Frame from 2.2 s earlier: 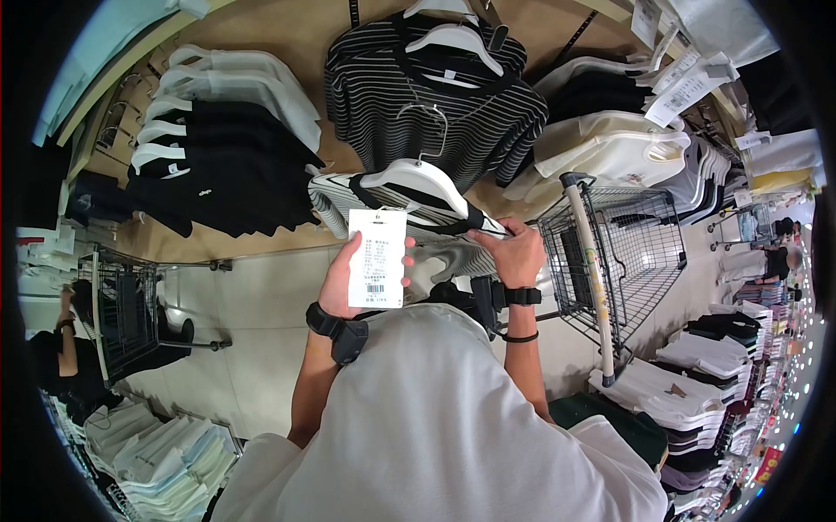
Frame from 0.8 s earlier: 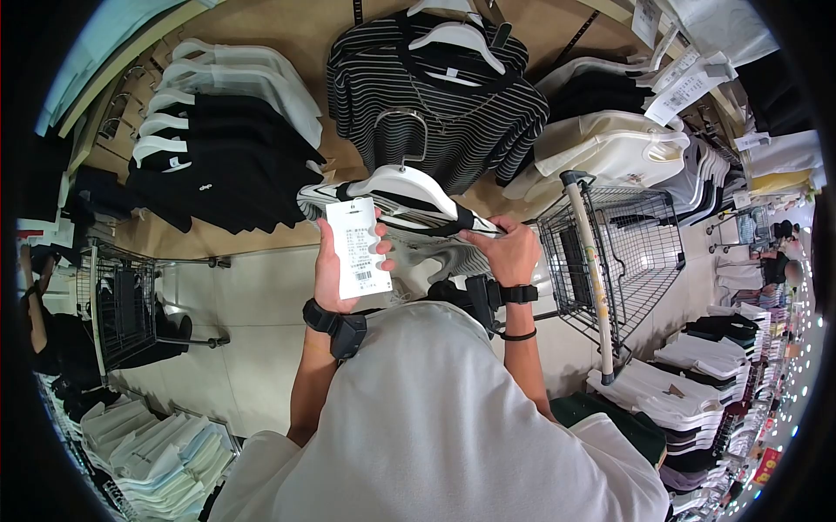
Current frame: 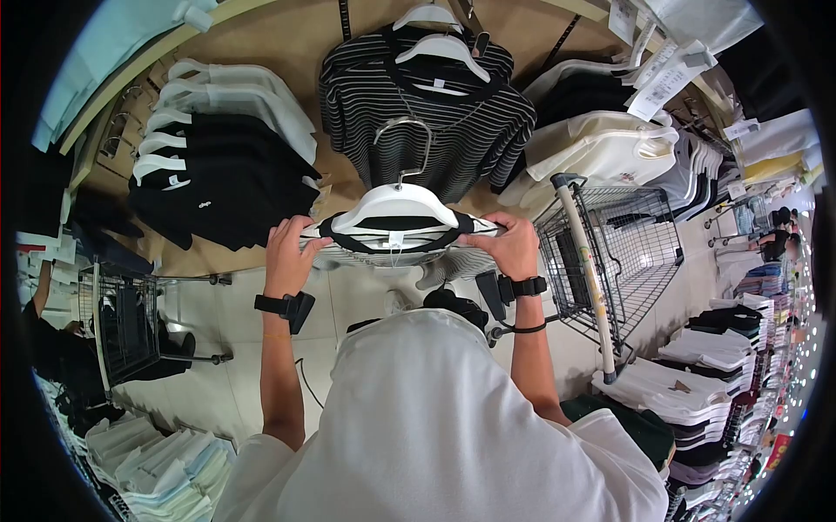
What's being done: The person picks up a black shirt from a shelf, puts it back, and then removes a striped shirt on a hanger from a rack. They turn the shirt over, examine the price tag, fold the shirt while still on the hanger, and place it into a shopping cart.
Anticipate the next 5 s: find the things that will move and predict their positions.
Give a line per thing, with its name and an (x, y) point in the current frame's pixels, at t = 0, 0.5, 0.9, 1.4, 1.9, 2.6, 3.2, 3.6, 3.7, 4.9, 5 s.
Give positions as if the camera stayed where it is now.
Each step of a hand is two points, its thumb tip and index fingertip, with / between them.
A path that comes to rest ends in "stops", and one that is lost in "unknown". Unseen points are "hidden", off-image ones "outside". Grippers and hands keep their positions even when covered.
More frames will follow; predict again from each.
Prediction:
white shirt with black stripes on a hanger: (398, 238) (393, 221) (372, 159) (379, 170) (384, 229) (345, 219) (341, 223) (376, 237) (379, 221) (348, 265) (351, 284)
left hand: (327, 239)/(310, 224) (272, 223)/(257, 210) (203, 197)/(202, 197) (212, 203)/(211, 208) (223, 214)/(218, 213) (259, 184)/(239, 163) (417, 245)/(411, 255) (473, 261)/(473, 279) (484, 248)/(482, 264) (307, 348)/(319, 318) (301, 342)/(306, 317)
right hand: (463, 239)/(483, 225) (486, 221)/(491, 196) (454, 226)/(455, 207) (514, 225)/(514, 215) (512, 254)/(512, 224) (424, 241)/(440, 235) (415, 271)/(423, 254) (497, 286)/(506, 273) (507, 283)/(511, 266) (412, 195)/(405, 165) (427, 198)/(425, 182)

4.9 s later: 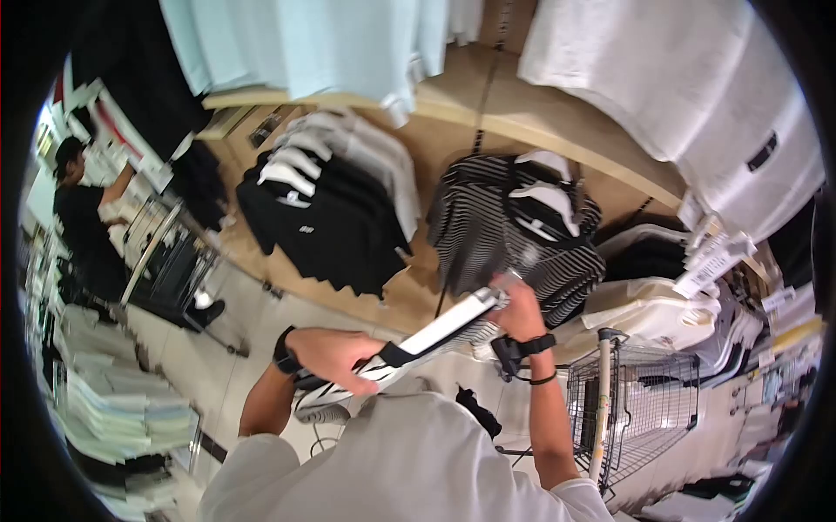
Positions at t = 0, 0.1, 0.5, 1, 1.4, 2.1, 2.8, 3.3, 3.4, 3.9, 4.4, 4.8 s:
white shirt with black stripes on a hanger: (425, 346) (418, 359) (443, 353) (481, 342) (469, 334) (449, 296) (473, 342) (470, 375) (469, 379) (588, 416) (677, 498) outside
left hand: (372, 389)/(389, 373) (370, 383)/(380, 368) (368, 365)/(378, 341) (416, 334)/(404, 319) (384, 315)/(370, 305) (330, 276)/(326, 276) (351, 306)/(342, 298) (394, 350)/(387, 323) (388, 352)/(384, 327) (426, 356)/(416, 307) (581, 502)/(605, 457) outside/(681, 499)
right hand: (488, 313)/(492, 288) (497, 318)/(500, 306) (530, 341)/(537, 340) (537, 351)/(553, 336) (517, 366)/(537, 350) (514, 356)/(513, 352) (517, 390)/(543, 380) (518, 413)/(539, 396) (518, 422)/(536, 411) (659, 503)/(661, 497) unknown

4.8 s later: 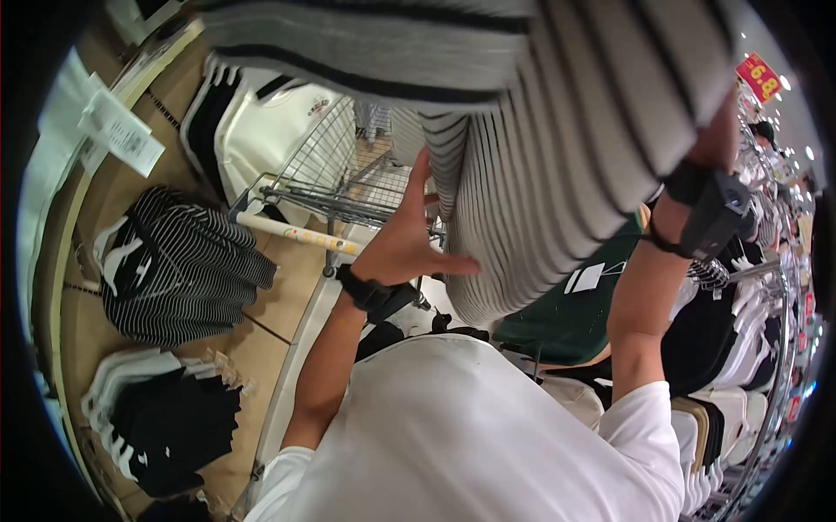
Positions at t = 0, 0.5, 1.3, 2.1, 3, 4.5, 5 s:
white shirt with black stripes on a hanger: (522, 130) (451, 57) (358, 90) (406, 101) (393, 133) (386, 170) (385, 168)
metal shopping cart: (346, 183) (346, 183) (346, 183) (379, 154) (379, 156) (370, 163) (372, 167)
left hand: (472, 265)/(430, 155) (397, 84)/(393, 68) (372, 105)/(369, 106) (381, 241)/(339, 249) (375, 253)/(342, 250) stops
right hand: (676, 54)/(685, 15) (640, 15)/(646, 3) (431, 71)/(428, 81) (431, 99)/(442, 100) (403, 151)/(410, 150) (407, 216)/(401, 212) (392, 211)/(394, 208)

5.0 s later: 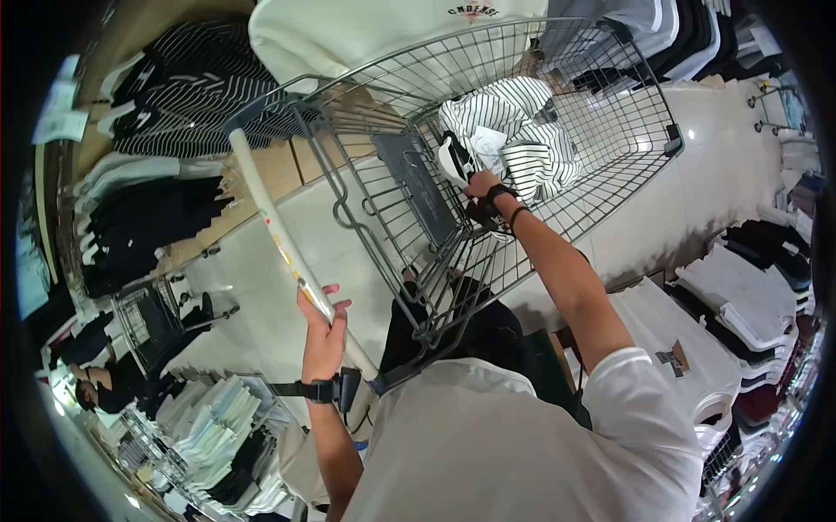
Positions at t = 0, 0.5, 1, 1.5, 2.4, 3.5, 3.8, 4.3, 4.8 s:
white shirt with black stripes on a hanger: (507, 137) (483, 173) stops
left hand: (338, 313)/(307, 276) (267, 300)/(278, 281) (220, 296)/(227, 286) (218, 294)/(229, 290) (225, 381)/(245, 373) (231, 364)/(250, 354) (217, 325)/(245, 316) (200, 280)/(209, 273) (189, 287)/(203, 279)
right hand: (463, 194)/(472, 189) (337, 337)/(326, 320) (242, 372)/(266, 378) (239, 360)/(257, 365) (217, 297)/(220, 287) (205, 306)/(206, 298) (228, 300)/(227, 292) (217, 356)/(232, 340) (223, 352)/(236, 353)

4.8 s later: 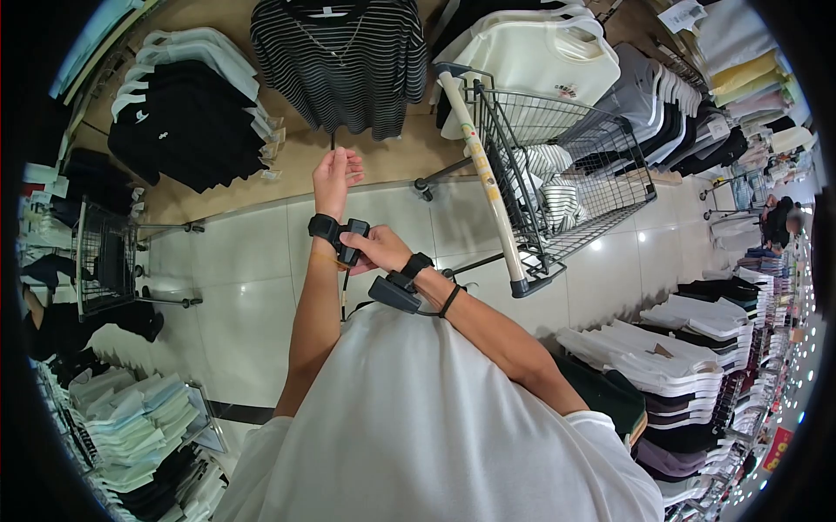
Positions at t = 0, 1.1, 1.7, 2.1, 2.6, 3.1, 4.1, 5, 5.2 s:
metal shopping cart: (545, 176) (546, 176) (550, 184) (564, 190) (586, 196) (593, 186) (593, 179) stops
left hand: (340, 149)/(353, 155) (321, 215)/(328, 214) (303, 233)/(310, 231) (297, 228)/(305, 226) (307, 224)/(314, 223) (311, 214)/(318, 214) (323, 249)/(328, 252) (283, 297)/(290, 296) (274, 285)/(281, 284)
right hand: (343, 235)/(345, 251) (484, 195)/(492, 221) (503, 223)/(515, 247) (520, 224)/(526, 251) (547, 205)/(552, 230) (543, 206)/(555, 211) (456, 54)/(464, 52) (349, 14)/(366, 11) (356, 4)/(375, 4)

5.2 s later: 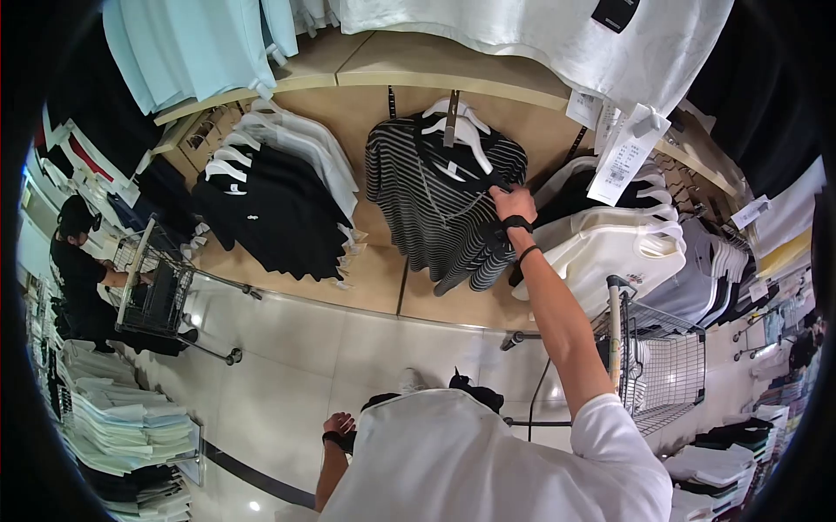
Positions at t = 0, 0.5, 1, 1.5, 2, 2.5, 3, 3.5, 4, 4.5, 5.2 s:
black shirt with white stripes on a hanger: (447, 209) (466, 269) (444, 328) (432, 343) (425, 315) (423, 313) (419, 312) (421, 305) (426, 304) (419, 301) (416, 321)
left hand: (337, 412)/(343, 412) (339, 362)/(343, 362) (364, 320)/(358, 296) (376, 308)/(370, 296) (367, 289)/(360, 283) (355, 275)/(348, 266) (422, 339)/(423, 327) (406, 346)/(417, 350) (406, 347)/(429, 333) (413, 351)/(430, 328) (408, 314)/(412, 303)
right hand: (495, 191)/(509, 191) (511, 286)/(521, 289) (505, 344)/(516, 341) (493, 339)/(502, 331) (486, 314)/(495, 304) (494, 325)/(505, 318) (496, 332)/(505, 325) (501, 329)/(511, 325) (496, 328)/(510, 324) (495, 327)/(508, 322) (483, 332)/(494, 324)

